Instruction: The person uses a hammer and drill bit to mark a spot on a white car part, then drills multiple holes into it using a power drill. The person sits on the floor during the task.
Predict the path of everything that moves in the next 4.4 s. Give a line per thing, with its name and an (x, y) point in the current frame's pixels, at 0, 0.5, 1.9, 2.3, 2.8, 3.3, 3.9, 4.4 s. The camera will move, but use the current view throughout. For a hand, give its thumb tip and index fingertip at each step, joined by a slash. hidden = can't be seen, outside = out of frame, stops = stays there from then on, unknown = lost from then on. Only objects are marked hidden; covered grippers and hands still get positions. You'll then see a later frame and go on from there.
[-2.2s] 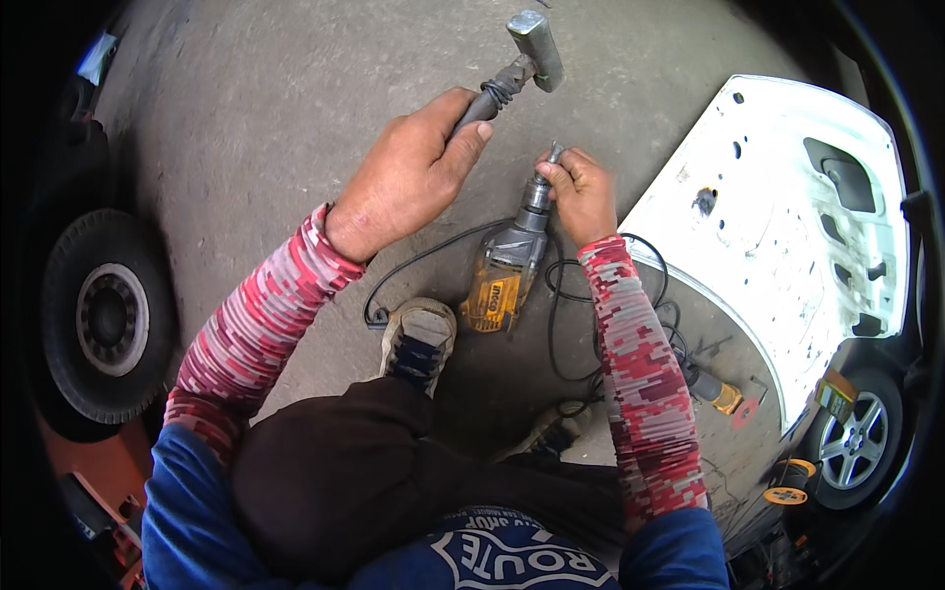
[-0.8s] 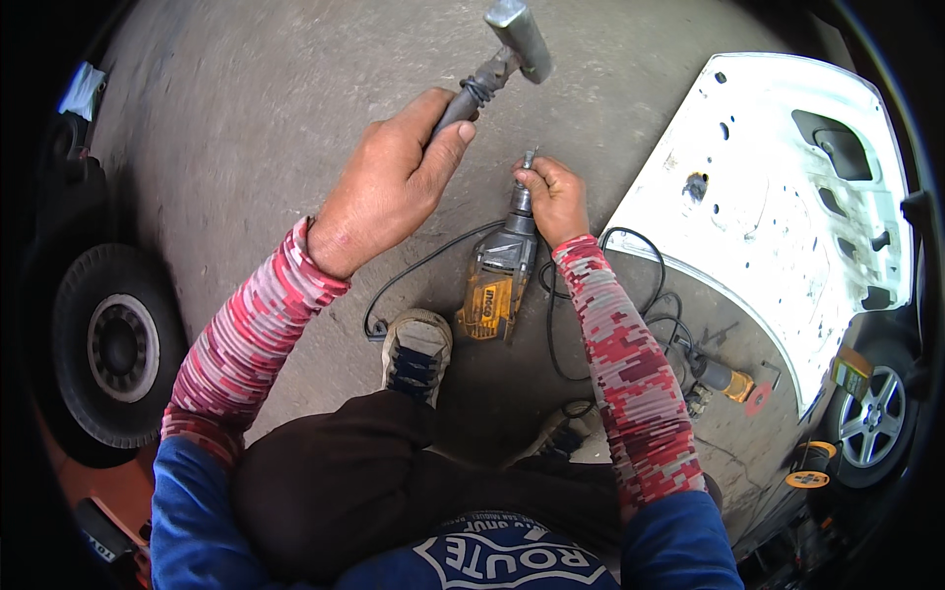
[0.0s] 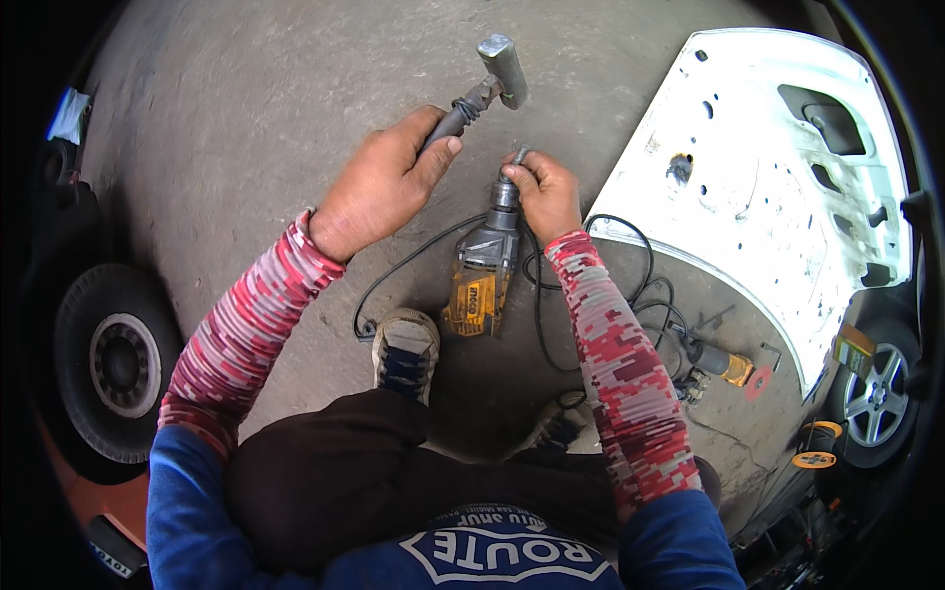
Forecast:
metal hammer with dark handle: (468, 108) (495, 100) (485, 134) (471, 90) (466, 151) (455, 142) (396, 182) (396, 204)
short steel punch rod: (518, 159) (514, 158) (507, 160) (506, 159) (507, 158) (503, 157) (535, 188) (532, 154)
left hand: (458, 142)/(447, 134) (470, 146)/(467, 128) (470, 168)/(459, 158) (473, 135)/(459, 126) (465, 172)/(450, 170) (445, 180)/(430, 188) (399, 203)/(389, 225) (400, 217)/(382, 240)
right hand: (508, 170)/(507, 166) (508, 169)/(505, 164) (500, 171)/(498, 165) (500, 169)/(497, 164) (497, 172)/(497, 167) (500, 172)/(502, 169) (493, 196)/(517, 198) (520, 167)/(520, 163)

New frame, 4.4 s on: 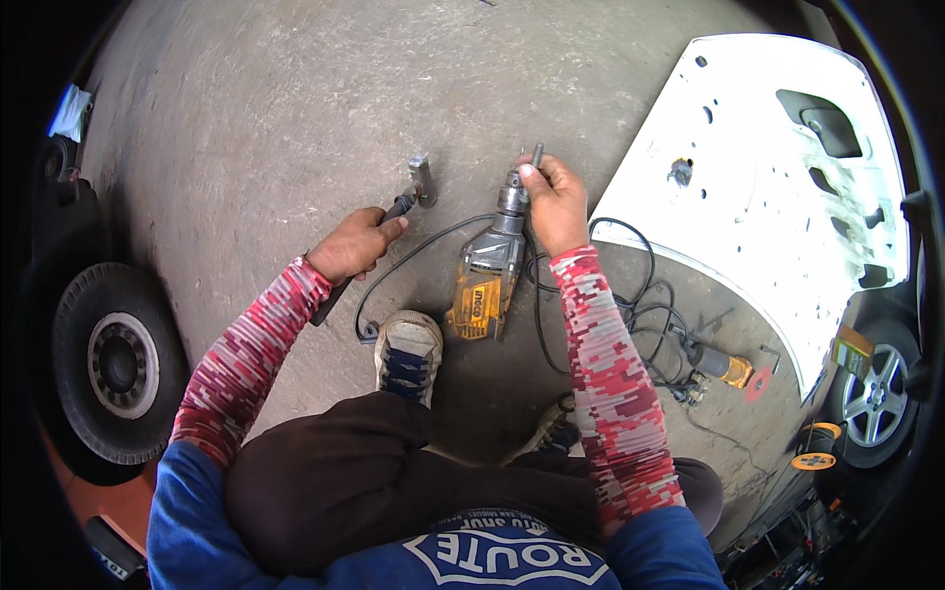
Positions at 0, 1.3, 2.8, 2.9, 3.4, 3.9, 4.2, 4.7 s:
metal hammer with dark handle: (400, 206) (483, 143) (511, 138) (499, 159) (460, 136) (502, 87) (577, 182) (621, 329)
short steel punch rod: (536, 158) (512, 166) (525, 172) (524, 175) (527, 170) (555, 176) (599, 316) hidden
left hand: (405, 219)/(386, 242) (480, 165)/(465, 166) (488, 171)/(471, 172) (486, 181)/(464, 178) (446, 168)/(427, 173) (480, 136)/(480, 134) (531, 223)/(545, 191) (602, 329)/(608, 308)
right hand: (525, 171)/(524, 167) (506, 178)/(505, 172) (516, 184)/(513, 179) (516, 184)/(513, 177) (516, 183)/(514, 177) (539, 175)/(532, 174) (601, 331)/(603, 326) (678, 350)/(677, 343)

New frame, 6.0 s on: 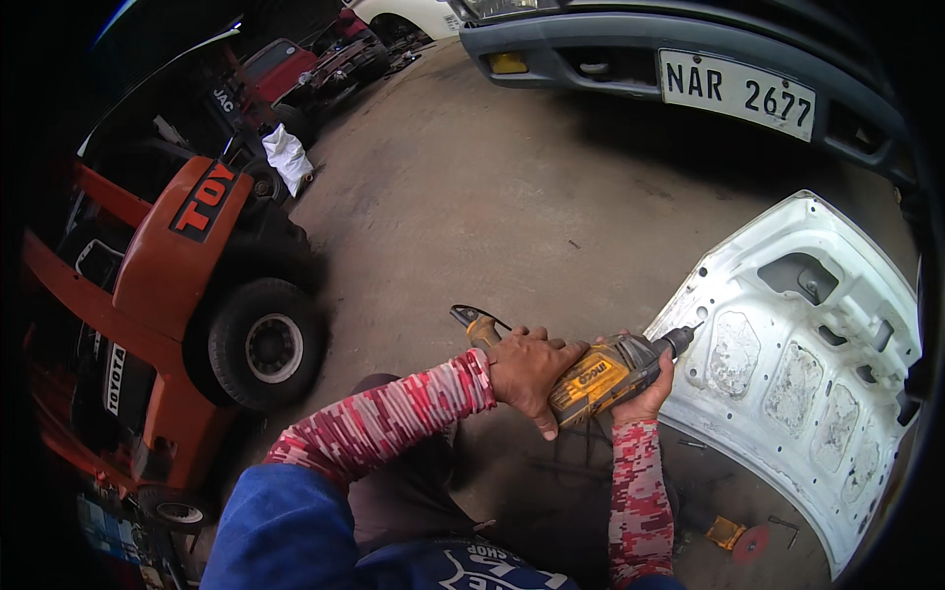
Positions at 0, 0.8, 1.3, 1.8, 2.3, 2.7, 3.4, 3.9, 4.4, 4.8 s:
yellow and gray corded power drill: (604, 376) (668, 415) (668, 444) (741, 283) (630, 274) (603, 313) (607, 330) stops
left hand: (546, 421)/(571, 353) (584, 381)/(611, 366) (641, 357)/(680, 370) (679, 222)/(710, 229) (584, 211)/(612, 219) (574, 252)/(603, 260) (592, 266)/(620, 274) (594, 268)/(612, 271) (599, 275)/(616, 271) (602, 271)/(620, 269)
right hand: (673, 351)/(634, 336) (738, 412)/(697, 373) (720, 512)/(721, 466) (802, 349)/(799, 321) (693, 278)/(677, 280) (660, 309)/(642, 302) (659, 319)/(643, 327) (663, 318)/(650, 323) stops

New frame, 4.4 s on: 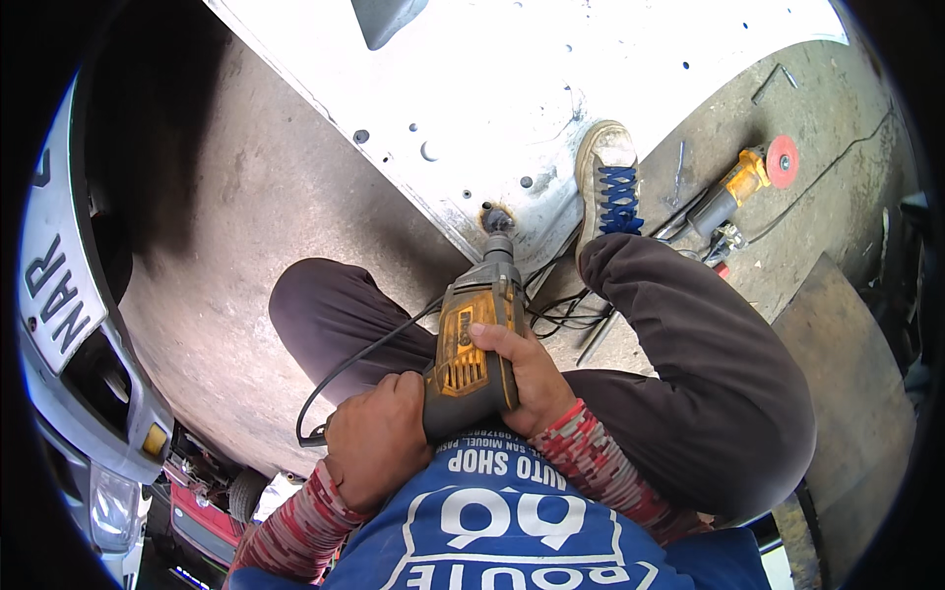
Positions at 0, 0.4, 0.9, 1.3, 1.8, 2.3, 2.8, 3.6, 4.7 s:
right hand: (474, 328)/(464, 313) (477, 327)/(467, 310) (479, 329)/(462, 312) (481, 328)/(465, 310) (481, 321)/(468, 307) (476, 318)/(464, 305) (483, 316)/(470, 305) stops

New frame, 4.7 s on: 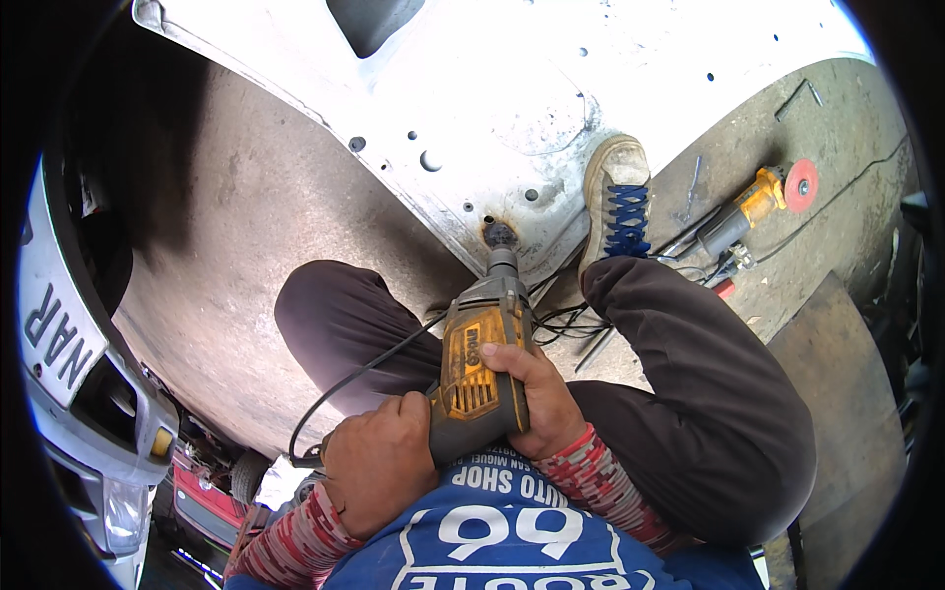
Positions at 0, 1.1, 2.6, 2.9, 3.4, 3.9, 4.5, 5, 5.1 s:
yellow and gray corded power drill: (483, 360) (484, 360) (481, 363) (467, 371) (385, 381) (329, 356) (402, 363) (438, 358) (435, 357)
left hand: (425, 456)/(409, 424) (427, 456)/(413, 424) (427, 458)/(413, 424) (411, 463)/(401, 425) (371, 461)/(351, 433) (337, 446)/(338, 434) (364, 432)/(368, 406) (372, 420)/(383, 381) (371, 419)/(382, 379)
right hand: (486, 348)/(473, 331) (487, 345)/(474, 329) (481, 351)/(470, 334) (465, 371)/(461, 344) (361, 402)/(392, 349) (456, 312)/(468, 298) (474, 314)/(448, 309) (438, 350)/(429, 339) (436, 347)/(428, 336)

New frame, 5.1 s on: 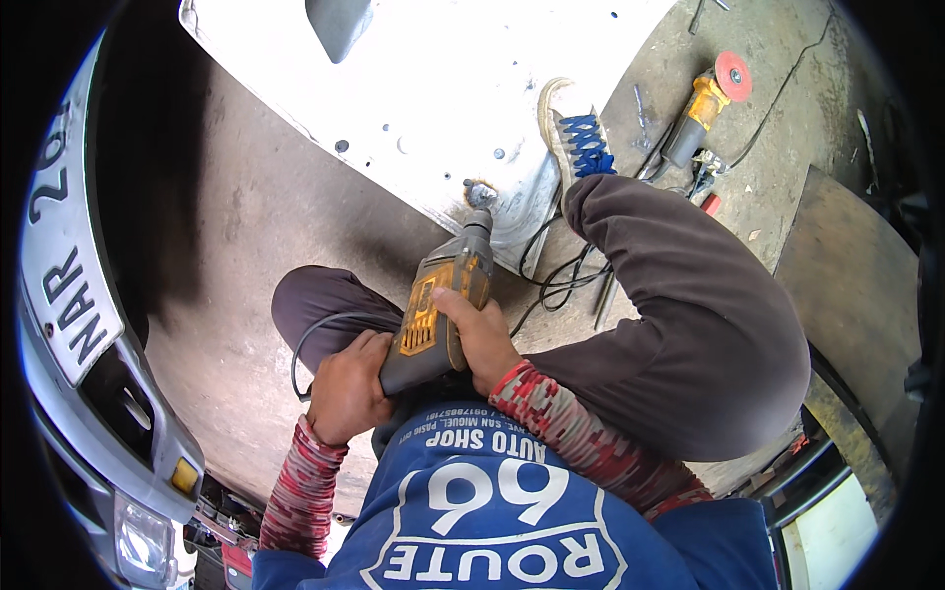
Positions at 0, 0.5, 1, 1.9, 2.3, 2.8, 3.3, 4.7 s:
yellow and gray corded power drill: (442, 308) (444, 305) (442, 310) (447, 310) (444, 308) (444, 319) (449, 311) (475, 285)
left hand: (388, 388)/(392, 341) (393, 391)/(395, 343) (392, 395)/(395, 346) (396, 394)/(398, 347) (396, 392)/(396, 347) (391, 395)/(394, 356) (405, 400)/(402, 359) (433, 387)/(415, 361)
right hand: (439, 292)/(432, 295) (437, 294)/(436, 294) (437, 295)/(438, 305) (441, 297)/(437, 297) (440, 298)/(434, 300) (442, 302)/(432, 306) (449, 298)/(439, 301) (471, 270)/(459, 272)

